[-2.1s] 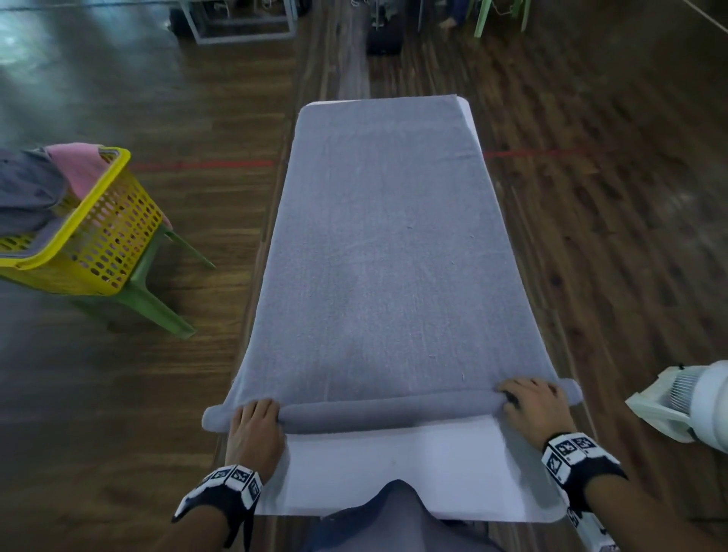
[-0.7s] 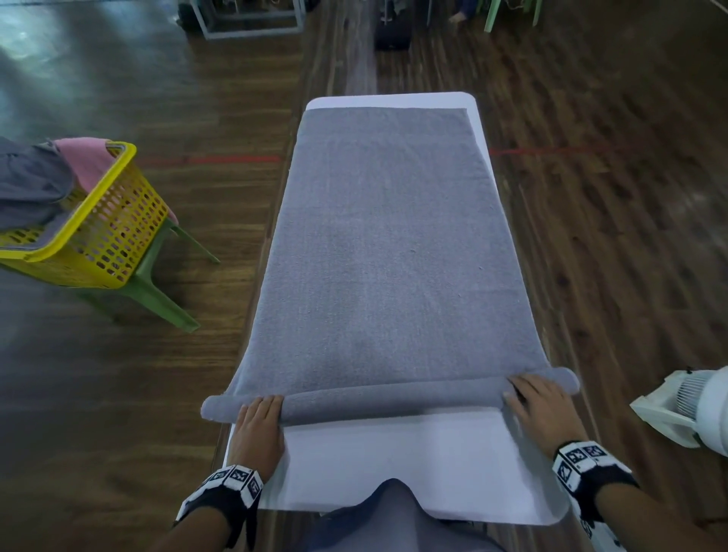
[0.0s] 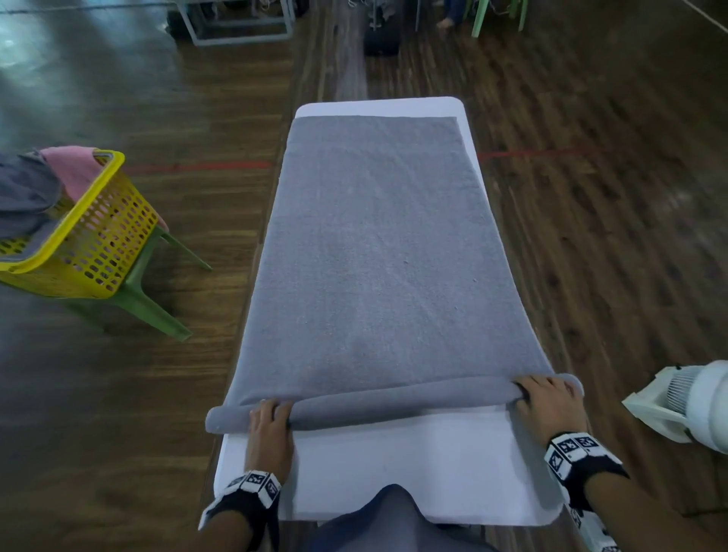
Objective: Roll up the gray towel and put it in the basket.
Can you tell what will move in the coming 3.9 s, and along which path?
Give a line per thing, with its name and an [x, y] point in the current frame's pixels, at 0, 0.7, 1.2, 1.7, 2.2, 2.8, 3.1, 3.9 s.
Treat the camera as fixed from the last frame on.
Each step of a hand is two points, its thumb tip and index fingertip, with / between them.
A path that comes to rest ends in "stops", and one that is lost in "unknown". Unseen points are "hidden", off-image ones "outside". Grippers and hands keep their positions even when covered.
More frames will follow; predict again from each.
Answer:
gray towel: [384, 279] [384, 323] [385, 321] [385, 311] [385, 308] [384, 315] [385, 306] [385, 321]
left hand: [284, 438]/[291, 416] [263, 473]/[267, 458] [261, 451]/[266, 441] [261, 433]/[265, 416] [274, 441]/[272, 418] [272, 440]/[276, 432] [285, 434]/[279, 402] [283, 450]/[280, 419]
right hand: [522, 407]/[519, 395] [528, 471]/[522, 467] [520, 458]/[511, 443] [507, 466]/[505, 431] [503, 429]/[503, 404] [507, 432]/[499, 410] [495, 418]/[496, 390] [497, 449]/[501, 422]

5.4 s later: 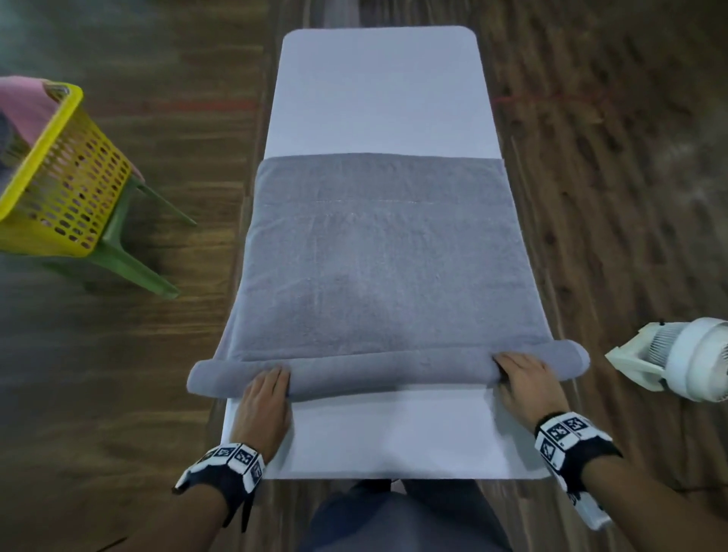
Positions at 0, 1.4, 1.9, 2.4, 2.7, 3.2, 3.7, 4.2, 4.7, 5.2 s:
gray towel: [387, 281] [393, 248] [400, 316] [398, 330] [397, 335] [393, 335] [393, 337] [394, 328] [395, 292] [403, 269]
left hand: [279, 413]/[284, 380] [296, 323]/[283, 303] [295, 426]/[292, 405] [301, 426]/[290, 396] [290, 388]/[287, 365] [298, 389]/[286, 357] [294, 379]/[288, 351] [291, 367]/[288, 344] [275, 320]/[272, 286] [372, 355]/[358, 359]
right hand: [507, 395]/[500, 368] [483, 309]/[488, 295] [503, 414]/[500, 377] [500, 405]/[501, 370] [516, 373]/[509, 352] [496, 375]/[502, 344] [490, 377]/[494, 347] [495, 354]/[490, 330] [495, 302]/[497, 275] [450, 347]/[462, 342]

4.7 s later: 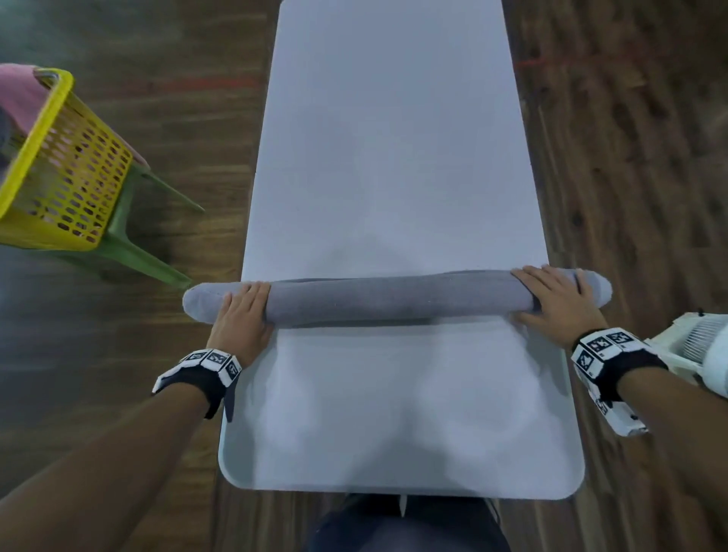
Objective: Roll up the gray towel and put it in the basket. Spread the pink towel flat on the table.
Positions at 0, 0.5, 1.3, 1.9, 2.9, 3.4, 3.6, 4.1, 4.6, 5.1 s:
gray towel: [398, 298] [408, 271] [419, 324] hidden hidden hidden hidden outside stops
pink towel: [20, 94] [20, 94] [20, 94] [20, 94] [20, 94] [20, 94] [20, 94] [20, 94] [51, 112] [65, 117]
left hand: [271, 327]/[267, 289] [372, 367]/[359, 369] [382, 454]/[387, 446] unknown
right hand: [511, 308]/[514, 277] [459, 360]/[472, 353] [425, 378]/[458, 313] unknown

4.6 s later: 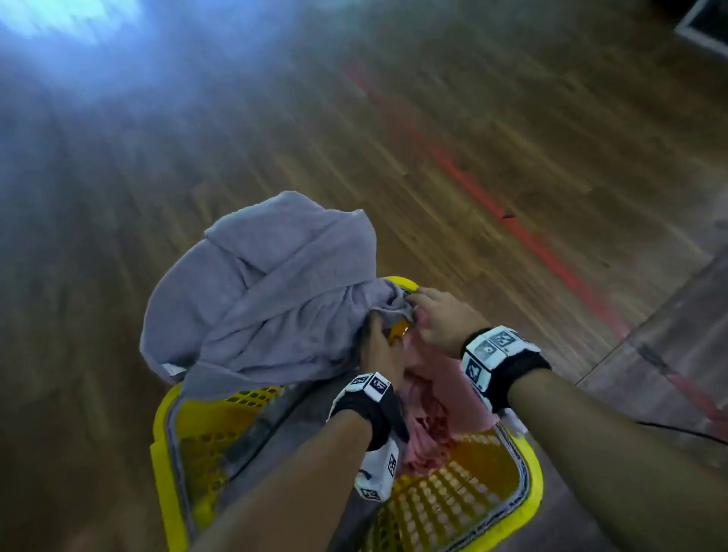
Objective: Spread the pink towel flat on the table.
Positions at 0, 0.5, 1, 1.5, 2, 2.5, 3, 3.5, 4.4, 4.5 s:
pink towel: [441, 393] [448, 408] [585, 446] hidden hidden hidden hidden hidden hidden hidden
left hand: [398, 340]/[383, 319] [434, 369]/[429, 367] [597, 405]/[576, 431] unknown
right hand: [415, 319]/[407, 303] [433, 346]/[434, 338] outside unknown

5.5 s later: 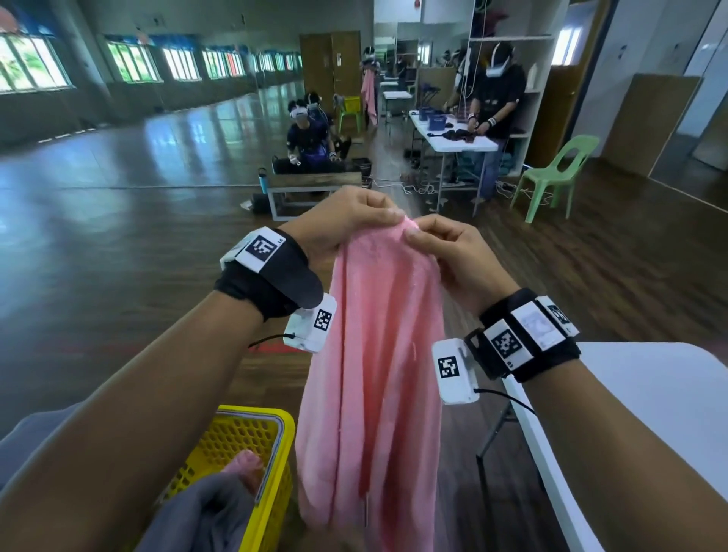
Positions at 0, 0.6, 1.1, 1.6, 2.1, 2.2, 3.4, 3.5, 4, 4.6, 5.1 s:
pink towel: [378, 381] [382, 348] [410, 377] [397, 374] [381, 378] [394, 386] [391, 383] [386, 393] [402, 374] [385, 379] [397, 384]
left hand: [407, 222]/[398, 232] [360, 176]/[373, 190] [412, 236]/[421, 254] [391, 205]/[399, 227] [376, 226]/[386, 243] [403, 264]/[406, 285] [363, 229]/[375, 240] [383, 243]/[399, 263] [405, 262]/[412, 283] [374, 237]/[379, 254] [390, 243]/[408, 255]
right hand: [405, 236]/[401, 239] [405, 251]/[403, 263] [426, 212]/[419, 236] [407, 232]/[402, 252] [399, 252]/[417, 286] [411, 221]/[418, 255] [393, 268]/[411, 299] [395, 259]/[403, 290] [405, 226]/[412, 251] [418, 252]/[416, 266] [402, 251]/[392, 245]

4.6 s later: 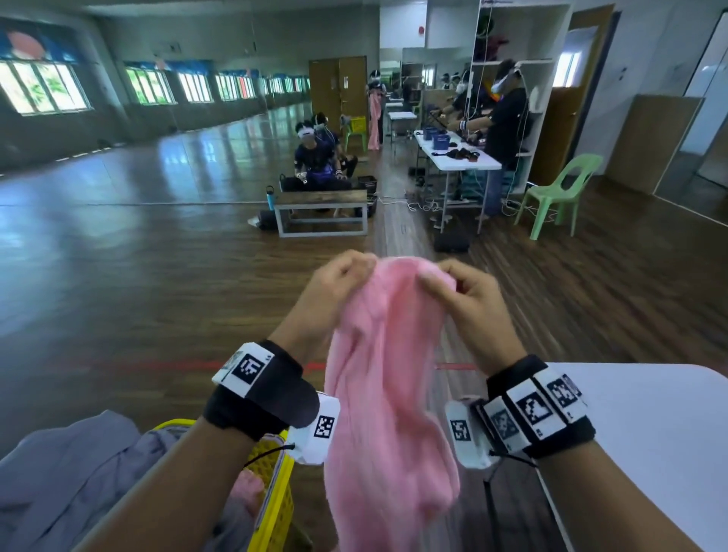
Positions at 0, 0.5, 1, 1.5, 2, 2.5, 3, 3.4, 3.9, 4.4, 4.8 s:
pink towel: [387, 404] [398, 409] [396, 411] [400, 396] [440, 387] [456, 389] [417, 370] [469, 288] [558, 226] [610, 339] [674, 436]
left hand: [376, 261]/[382, 278] [392, 268]/[410, 279] [407, 272]/[399, 304] [405, 270]/[401, 283] [422, 261]/[413, 268] [433, 274]/[425, 281] [421, 295]/[415, 300] [478, 211]/[472, 213] [560, 163]/[568, 148] [558, 345]/[547, 348] [653, 461]/[620, 426]
right hand: [419, 276]/[418, 290] [404, 276]/[395, 269] [407, 270]/[402, 262] [404, 269]/[397, 271] [455, 298]/[448, 301] [481, 316]/[479, 328] [473, 318]/[479, 331] [518, 214]/[515, 217] [615, 143]/[611, 143] outside outside

